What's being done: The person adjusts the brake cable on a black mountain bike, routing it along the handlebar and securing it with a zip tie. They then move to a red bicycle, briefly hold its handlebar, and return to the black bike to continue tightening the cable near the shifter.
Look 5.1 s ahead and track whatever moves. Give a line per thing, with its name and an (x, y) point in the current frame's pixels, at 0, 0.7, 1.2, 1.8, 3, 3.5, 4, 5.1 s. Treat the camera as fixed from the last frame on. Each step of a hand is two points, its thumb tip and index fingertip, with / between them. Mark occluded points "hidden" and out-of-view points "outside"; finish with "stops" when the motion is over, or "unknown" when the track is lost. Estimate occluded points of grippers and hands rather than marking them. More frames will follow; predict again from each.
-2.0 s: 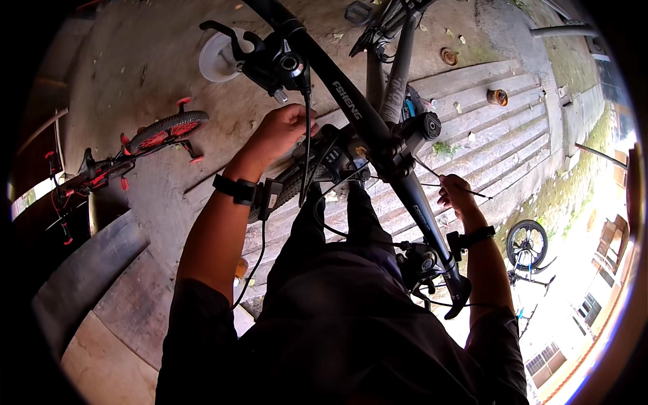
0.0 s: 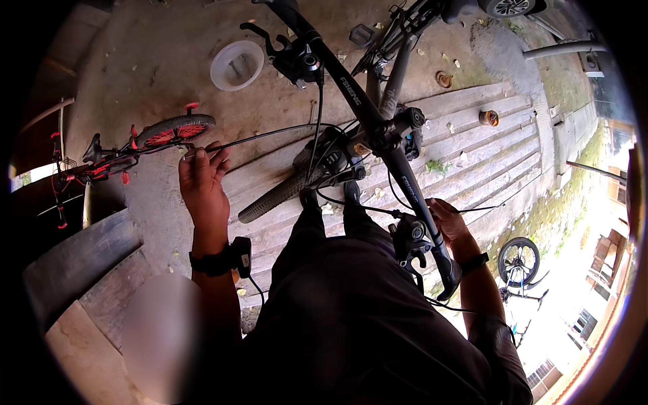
black brake cable: (289, 129) (287, 128) (286, 128) (284, 122) (312, 92) (333, 112) (342, 129) (312, 155)
left hand: (200, 152)/(203, 145) (204, 152)/(207, 141) (205, 150)/(208, 137) (201, 136)/(207, 128) (259, 77)/(258, 78) (311, 99)/(310, 100) (325, 125)/(323, 121) (291, 152)/(291, 154)
right hand: (430, 201)/(422, 202) (423, 231)/(420, 219) (415, 232)/(407, 225) (379, 188)/(377, 174) (378, 149)/(376, 141) (386, 145)/(392, 135) (386, 146)/(390, 141) (369, 164)/(371, 154)

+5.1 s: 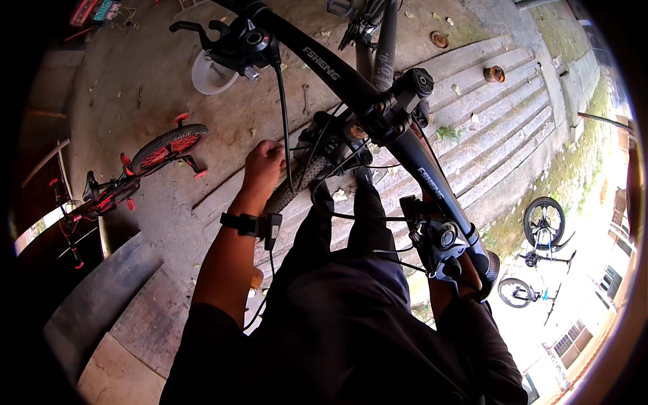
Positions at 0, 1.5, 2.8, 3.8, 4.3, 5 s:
black mountain bike: (364, 119) (372, 122) (384, 174) (367, 212) (363, 200) (355, 203)
black brake cable: (309, 148) (314, 215) (322, 204) (288, 198) (272, 181) (289, 183)
left hand: (284, 148)/(284, 150) (337, 291)/(338, 278) (382, 236)/(374, 228) (350, 243)/(357, 212) (284, 225)/(305, 204) (303, 217)/(326, 199)
right hand: (376, 147)/(376, 135) (435, 208)/(419, 188) (465, 265)/(454, 229) (433, 295)/(420, 252) (433, 289)/(422, 239) (435, 288)/(422, 240)

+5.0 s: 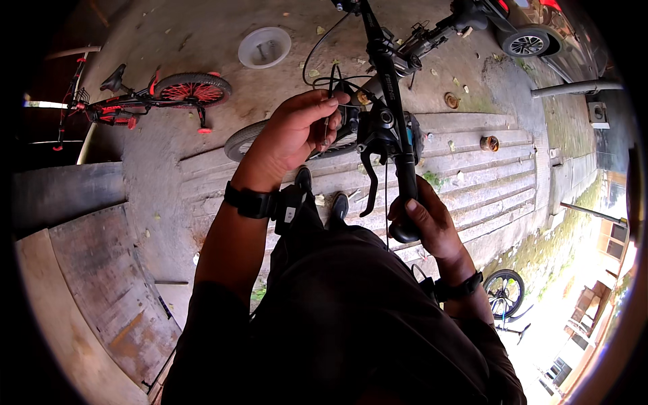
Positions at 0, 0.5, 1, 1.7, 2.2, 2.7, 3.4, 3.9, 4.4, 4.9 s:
black mountain bike: (373, 89) (375, 91) (376, 88) (376, 83) (378, 81) (380, 79) (373, 82) (372, 82) (364, 82) (348, 106)
black brake cable: (333, 76) (334, 74) (336, 75) (338, 69) (328, 53) (335, 50) (335, 64) (351, 68) (330, 33) (330, 33)
left hand: (331, 100)/(348, 101) (331, 101)/(346, 103) (349, 113)/(355, 111) (347, 106)/(354, 107) (315, 79)/(324, 85) (318, 71)/(328, 80) (335, 80)/(343, 95) (363, 92)/(367, 107) (290, 124)/(289, 135) (232, 216)/(238, 221)

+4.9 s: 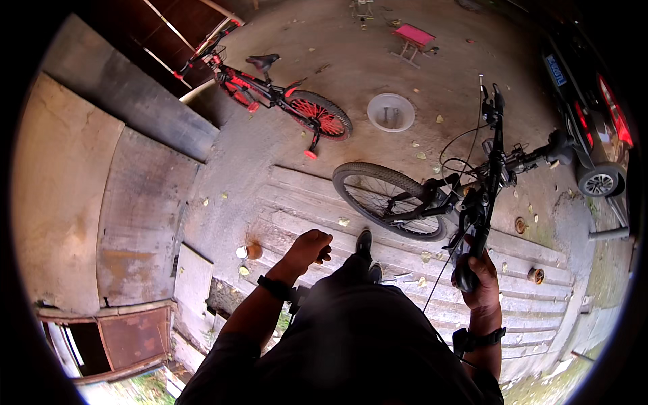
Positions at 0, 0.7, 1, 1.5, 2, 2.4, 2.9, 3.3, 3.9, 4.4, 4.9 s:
black mountain bike: (466, 197) (451, 183) (454, 181) (455, 184) (456, 184) (456, 182) (456, 185) (451, 186) stops
left hand: (329, 236)/(328, 242) (287, 232)/(290, 238) (272, 218)/(274, 225) (263, 218)/(268, 223) stops
right hand: (472, 260)/(466, 238) (480, 252)/(489, 234) (486, 258)/(492, 238) (481, 252)/(485, 239) (475, 254)/(481, 238) (474, 253)/(478, 243) (478, 255)/(483, 242) (480, 258)/(486, 242) (484, 256)/(487, 245) stops

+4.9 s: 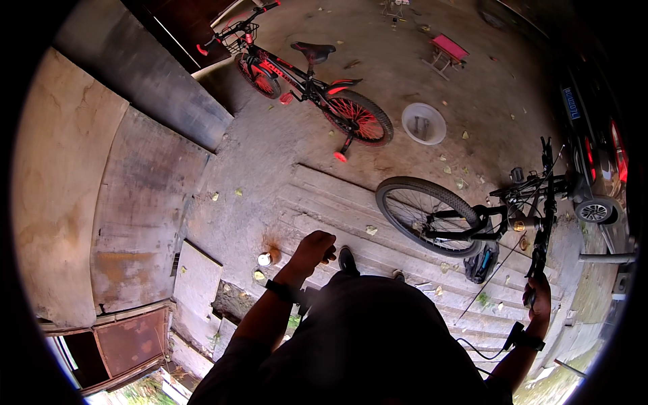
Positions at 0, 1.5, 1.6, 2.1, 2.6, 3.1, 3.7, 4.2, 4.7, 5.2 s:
black mountain bike: (511, 218) (523, 208) stops
left hand: (333, 237)/(334, 242) (306, 232)/(310, 235) (305, 231)/(309, 235) (280, 231)/(286, 236) (243, 183)/(248, 187) (215, 93)/(209, 94) (214, 49)/(205, 41) stops
right hand: (532, 279)/(532, 275) (541, 269)/(556, 261) (542, 267)/(558, 259) (509, 180)/(521, 154) (386, 66)/(391, 47) (302, 17)/(299, 4) (275, 15)/(265, 4) stops

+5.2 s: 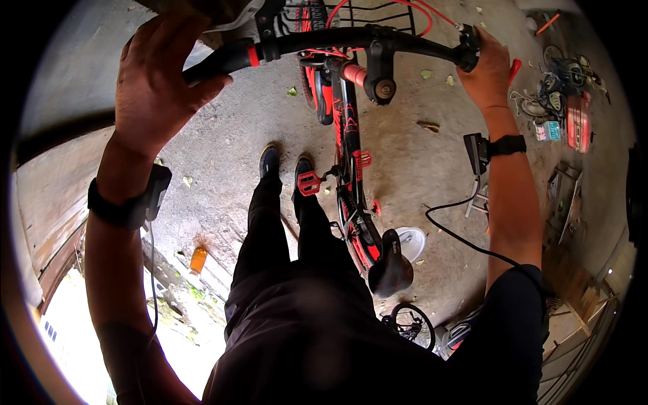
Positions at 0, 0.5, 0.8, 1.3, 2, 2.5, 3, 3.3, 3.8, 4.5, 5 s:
black mountain bike: (409, 326) (409, 326) (409, 326) (409, 326) (409, 326) (409, 326) (409, 326) (409, 326) (409, 326) (409, 326) outside
left hand: (214, 76)/(205, 18) (219, 83)/(203, 26) (202, 82)/(199, 31) (221, 1)/outside (390, 317)/(410, 313) (359, 361)/(371, 359) (367, 358)/(378, 356) (359, 357)/(371, 354) (326, 367)/(338, 364) (310, 379)/(320, 375) (317, 372)/(325, 367)
right hand: (460, 54)/(469, 28) (452, 60)/(479, 32) (441, 185)/(477, 156) (333, 320)/(362, 313) (298, 369)/(309, 365) (278, 377)/(286, 379) (298, 403)/outside outside outside outside outside

